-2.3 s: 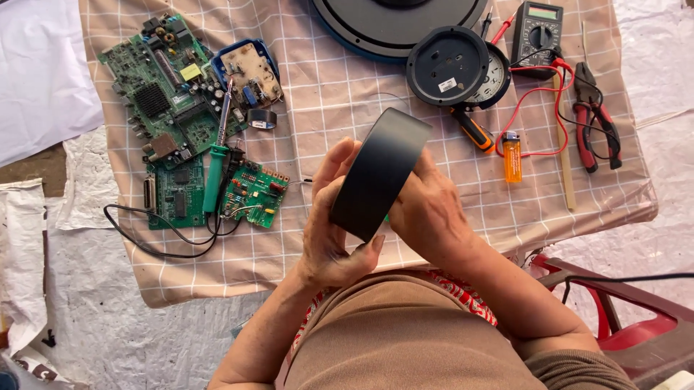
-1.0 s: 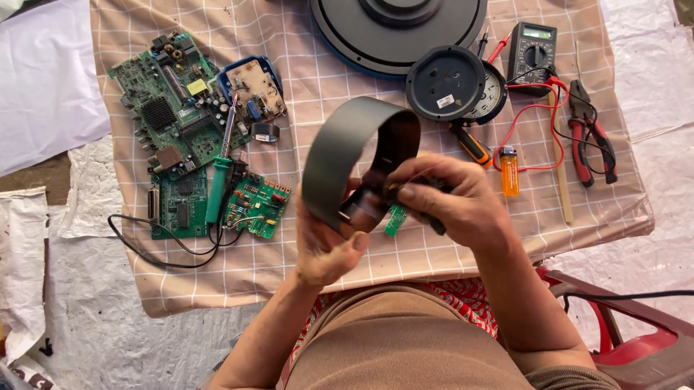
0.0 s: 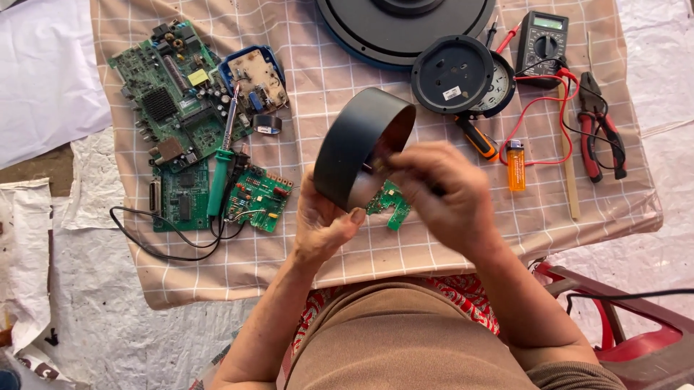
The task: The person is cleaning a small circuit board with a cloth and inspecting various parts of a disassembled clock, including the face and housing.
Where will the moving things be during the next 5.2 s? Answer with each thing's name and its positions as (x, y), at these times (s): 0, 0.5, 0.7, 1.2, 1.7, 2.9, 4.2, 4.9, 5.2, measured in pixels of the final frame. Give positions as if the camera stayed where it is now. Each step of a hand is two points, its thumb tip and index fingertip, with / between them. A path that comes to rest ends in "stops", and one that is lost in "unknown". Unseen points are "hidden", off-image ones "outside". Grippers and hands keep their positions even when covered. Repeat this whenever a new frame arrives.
black cylindrical clock housing ring: (364, 149) (386, 166) (377, 158) (381, 165) (362, 150) (386, 163) (382, 170) (393, 177) (378, 164)
dark patterned cleaning cloth: (396, 171) (394, 211) (401, 206) (420, 192) (387, 165) hidden (397, 154) (371, 176) (366, 187)
left hand: (361, 217)/(336, 179) (385, 234)/(365, 197) (382, 233)/(353, 196) (389, 247)/(363, 175) (365, 203)/(344, 170) (371, 227)/(352, 188) (342, 179)/(333, 145) (353, 184)/(345, 154) (331, 167)/(328, 143)
right hand: (397, 175)/(394, 164) (374, 216)/(370, 213) (378, 194)/(373, 195) (401, 195)/(408, 177) (390, 173)/(390, 156) (380, 213)/(363, 203) (396, 155)/(395, 143) (380, 174)/(372, 163) (371, 195)/(363, 186)

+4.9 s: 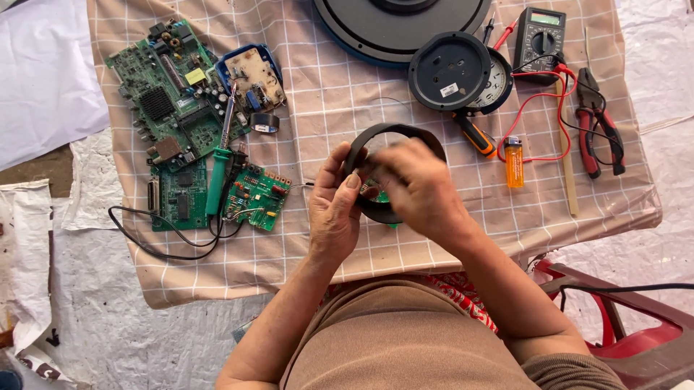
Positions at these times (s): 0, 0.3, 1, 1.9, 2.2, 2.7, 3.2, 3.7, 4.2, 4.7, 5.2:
black cylindrical clock housing ring: (393, 172) (378, 159) (356, 188) (347, 183) (299, 109) (314, 102) stops
dark patterned cleaning cloth: (371, 171) (365, 182) (370, 149) (380, 191) (424, 170) (433, 167) (449, 167) (428, 163) (419, 161) (453, 149) (393, 176)
clear round clock glass: (386, 126) (386, 126) (386, 126) (386, 126) (386, 126) (386, 126) (386, 126) (394, 121) (390, 120) (386, 141) (380, 188)
left hand: (353, 180)/(345, 150) (330, 163)/(327, 138) (383, 206)/(381, 160) (342, 164)/(344, 157) (289, 139)/(284, 136) (321, 143)/(308, 125) (372, 150)/(387, 128) (393, 132)/(384, 110) (390, 106)/(374, 103) (373, 135)/(379, 132) (349, 134)/(391, 118)
right hand: (379, 170)/(371, 159) (370, 191)/(363, 181) (374, 156)/(372, 143) (362, 187)/(358, 177) (414, 162)/(414, 153) (423, 155)/(427, 147) (440, 155)/(445, 147) (430, 151)/(424, 149) (424, 146)/(418, 146) (465, 139)/(461, 138) (386, 178)/(394, 165)

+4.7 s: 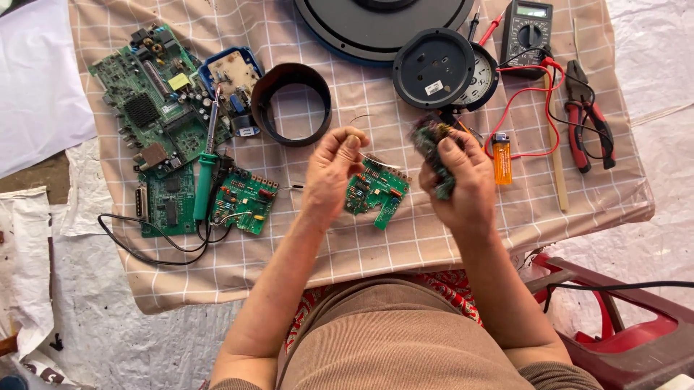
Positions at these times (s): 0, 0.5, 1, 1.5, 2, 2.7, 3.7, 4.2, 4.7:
dark patterned cleaning cloth: (435, 149) (376, 178) (374, 163) (366, 173) (378, 162) (356, 157) (396, 124) (348, 163) (415, 146)
clear round clock glass: (367, 143) (361, 191) (357, 193) (344, 184) (349, 184) (357, 187) (377, 177) (367, 143) (387, 158)
left hand: (354, 137)/(362, 133) (330, 137)/(373, 119) (325, 142)/(377, 124) (291, 140)/(364, 109) (294, 141)/(365, 107) (320, 142)/(384, 115) (359, 138)/(384, 111) (323, 133)/(362, 106) (400, 186)/(384, 130)
right hand: (446, 139)/(443, 138) (368, 180)/(376, 167) (372, 168)/(373, 157) (367, 181)/(370, 167) (376, 174)/(379, 162) (360, 159)/(361, 150) (391, 148)/(397, 118) (350, 189)/(346, 162) (406, 147)/(418, 123)

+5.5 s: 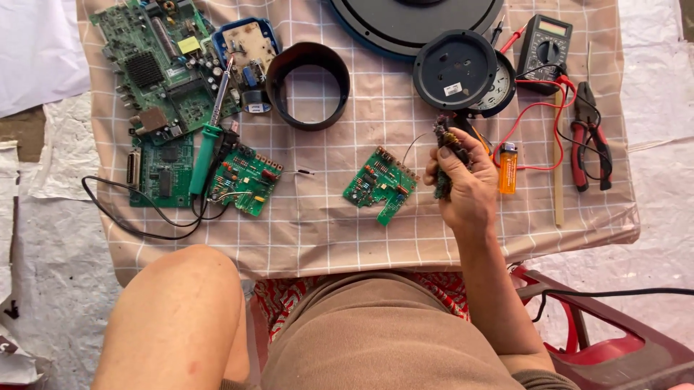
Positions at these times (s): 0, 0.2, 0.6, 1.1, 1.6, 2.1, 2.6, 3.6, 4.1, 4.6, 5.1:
black cylindrical clock housing ring: (307, 86) (307, 86) (307, 86) (307, 86) (307, 86) (307, 86) (307, 86) (307, 86) (340, 99) (357, 90) (353, 90)
dark patterned cleaning cloth: (448, 155) (446, 151) (434, 150) (362, 168) (400, 128) (378, 131) (423, 139) (412, 139) (439, 138) (396, 133) (385, 125)
clear round clock glass: (432, 159) (426, 159) (409, 163) (361, 176) (372, 185) (367, 172) (371, 174) (328, 114) (349, 119) (362, 106) (356, 103)
left hand: (329, 169)/(322, 115) (319, 184)/(317, 134) (331, 154)/(353, 134) (330, 141)/(372, 115) (341, 155)/(380, 132) (343, 150)/(375, 128) (377, 156)/(376, 138) (333, 145)/(335, 137) (342, 154)/(346, 148) (341, 136)/(326, 114) (341, 135)/(329, 118)
right hand: (441, 147)/(452, 132) (439, 146)/(448, 132) (427, 150)/(438, 130) (369, 188)/(366, 164) (407, 140)/(406, 118) (380, 159)/(375, 141) (434, 120)/(431, 112) (411, 118)/(413, 118) (463, 109)/(459, 109) (389, 107)/(397, 85) (379, 98)/(387, 80)

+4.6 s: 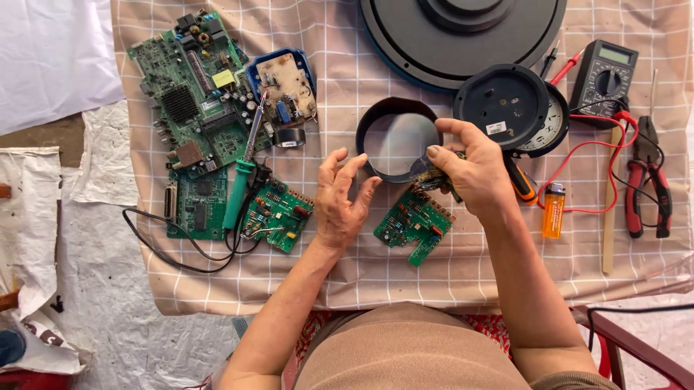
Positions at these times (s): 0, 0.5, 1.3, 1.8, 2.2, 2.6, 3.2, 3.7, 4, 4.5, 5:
black cylindrical clock housing ring: (399, 140) (394, 135) (397, 137) (397, 138) (394, 137) (392, 113) stops
dark patterned cleaning cloth: (436, 177) (423, 165) (436, 184) (433, 185) (420, 190) (436, 168) (460, 180) (457, 180) (461, 180) (471, 181) (492, 205)
clear round clock glass: (400, 145) (395, 141) (393, 144) (392, 143) (392, 140) (390, 118) stops
small roll of black tape: (290, 138) (290, 138) (290, 138) (290, 138) (290, 138) (290, 138) (300, 137) (302, 192) stops
left hand: (378, 179)/(364, 157) (378, 177)/(367, 161) (391, 184)/(373, 159) (383, 189)/(379, 138) (386, 192)/(378, 148) (366, 199)/(352, 176) (312, 146)/(302, 131) (268, 175)/(263, 171) (264, 170)/(253, 163) (307, 157)/(300, 148) (403, 191)/(404, 186)
right hand: (430, 150)/(439, 125) (419, 139)/(428, 118) (419, 177)/(420, 152) (416, 179)/(416, 154) (411, 179)/(408, 162) (429, 151)/(440, 128) (461, 170)/(465, 158) (460, 168)/(463, 158) (464, 167)/(468, 157) (470, 168)/(472, 164) (484, 169)/(499, 155)

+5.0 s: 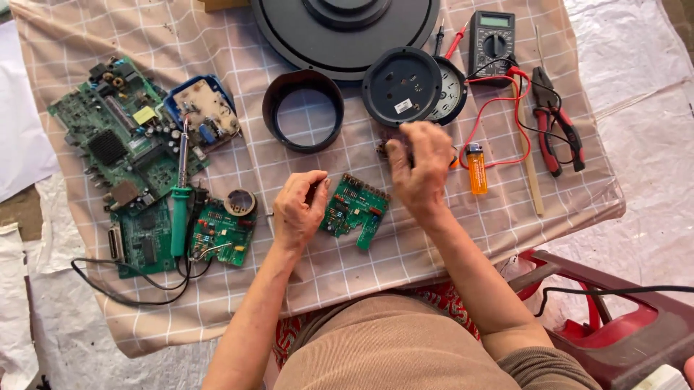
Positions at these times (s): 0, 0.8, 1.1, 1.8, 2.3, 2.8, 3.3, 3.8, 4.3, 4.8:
round black clock back cover with white sticker: (401, 88) (402, 102) (386, 115) stops
left hand: (328, 180)/(327, 174) (323, 179)/(322, 175) (322, 179)/(322, 174) (314, 178)/(313, 173) (233, 206)/(238, 199) (304, 235)/(302, 228) (304, 234)/(303, 227) (304, 231)/(302, 224) stops
right hand: (391, 142)/(401, 127) (430, 97)/(439, 92) (416, 112)/(428, 99) (429, 124)/(432, 118) (400, 150)/(398, 148) (517, 33)/(514, 45) (507, 33)/(514, 52) (488, 49)/(484, 56) (410, 171)/(406, 161) (413, 148)/(408, 125)

